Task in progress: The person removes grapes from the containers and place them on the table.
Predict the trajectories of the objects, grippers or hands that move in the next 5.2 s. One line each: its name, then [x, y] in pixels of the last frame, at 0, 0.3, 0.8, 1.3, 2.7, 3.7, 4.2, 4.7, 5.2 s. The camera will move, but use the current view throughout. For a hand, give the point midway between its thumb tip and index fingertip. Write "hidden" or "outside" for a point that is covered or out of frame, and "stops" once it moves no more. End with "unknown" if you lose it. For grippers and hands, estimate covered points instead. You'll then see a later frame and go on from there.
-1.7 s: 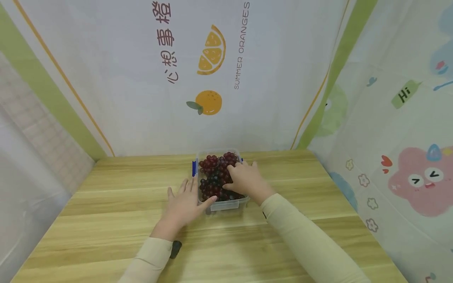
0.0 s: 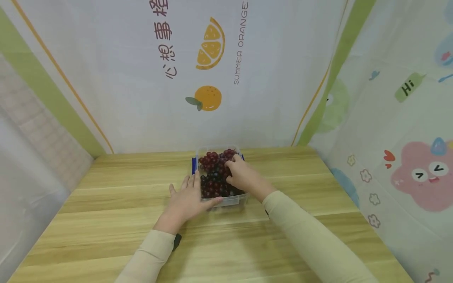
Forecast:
red grape bunch: [229, 160] [228, 160] [228, 161] [228, 162] [236, 154] [264, 149] [272, 163] [267, 169] [261, 169]
right hand: [223, 171] [222, 173] [222, 170] [221, 164] [229, 145] [258, 140] [265, 156] [260, 164] [255, 167]

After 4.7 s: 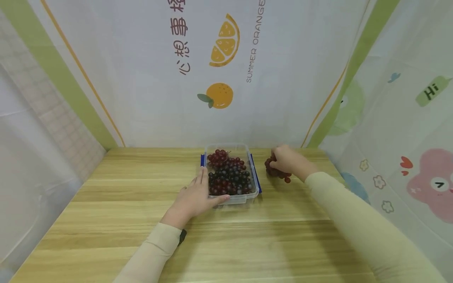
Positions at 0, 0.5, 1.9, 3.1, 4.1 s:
right hand: [270, 164] [265, 166] [261, 180] [260, 168] [222, 183]

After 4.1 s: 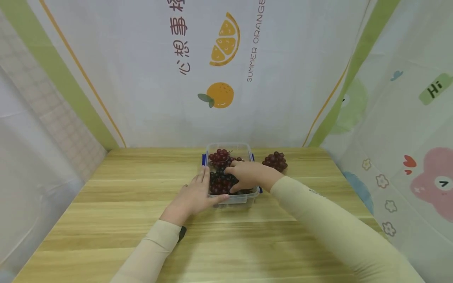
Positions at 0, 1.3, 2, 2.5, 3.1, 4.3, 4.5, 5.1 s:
dark red grape bunch: [223, 188] [220, 187] [218, 188] [218, 189] [222, 186] [222, 181] [222, 181] [226, 174]
right hand: [223, 183] [212, 188] [209, 193] [210, 194] [215, 193] [218, 183] [218, 182] [220, 170]

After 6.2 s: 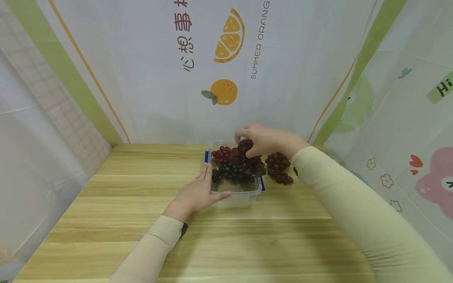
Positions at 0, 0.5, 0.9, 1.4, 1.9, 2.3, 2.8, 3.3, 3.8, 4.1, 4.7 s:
dark red grape bunch: [250, 159] [265, 154] [274, 148] [290, 149] [307, 147] [316, 152] [315, 158] [315, 162] [318, 168] [315, 170] [315, 171]
right hand: [240, 151] [255, 146] [268, 142] [285, 139] [301, 140] [311, 144] [311, 150] [312, 155] [315, 161] [314, 161] [309, 171]

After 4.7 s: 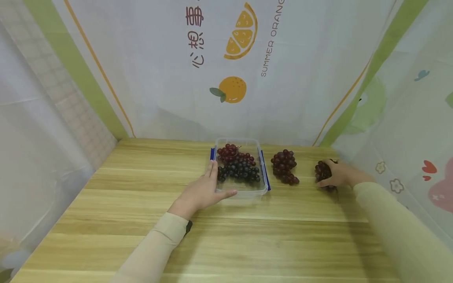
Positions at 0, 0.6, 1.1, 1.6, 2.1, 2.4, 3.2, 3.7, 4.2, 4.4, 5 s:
dark red grape bunch: [325, 174] [327, 173] [325, 171] [327, 175] [327, 183] stops
black grape bunch: [239, 172] [239, 172] [239, 172] [239, 172] [239, 172] [239, 172] [239, 172] [234, 174] [234, 178] stops
right hand: [317, 172] [325, 168] [320, 165] [319, 157] [293, 143] [269, 149] [235, 171] [231, 174] [232, 182] [229, 176] [229, 184]

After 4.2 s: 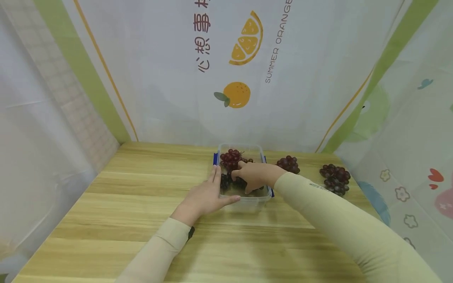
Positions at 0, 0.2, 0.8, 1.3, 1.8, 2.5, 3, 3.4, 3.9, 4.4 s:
black grape bunch: [236, 182] [236, 181] [234, 183] [235, 184] [238, 186] [243, 173] [253, 162] [274, 160] [299, 181] [307, 211]
right hand: [235, 187] [233, 180] [232, 188] [233, 183] [238, 185] [239, 174] [251, 161] [274, 160] [299, 180] [305, 209]

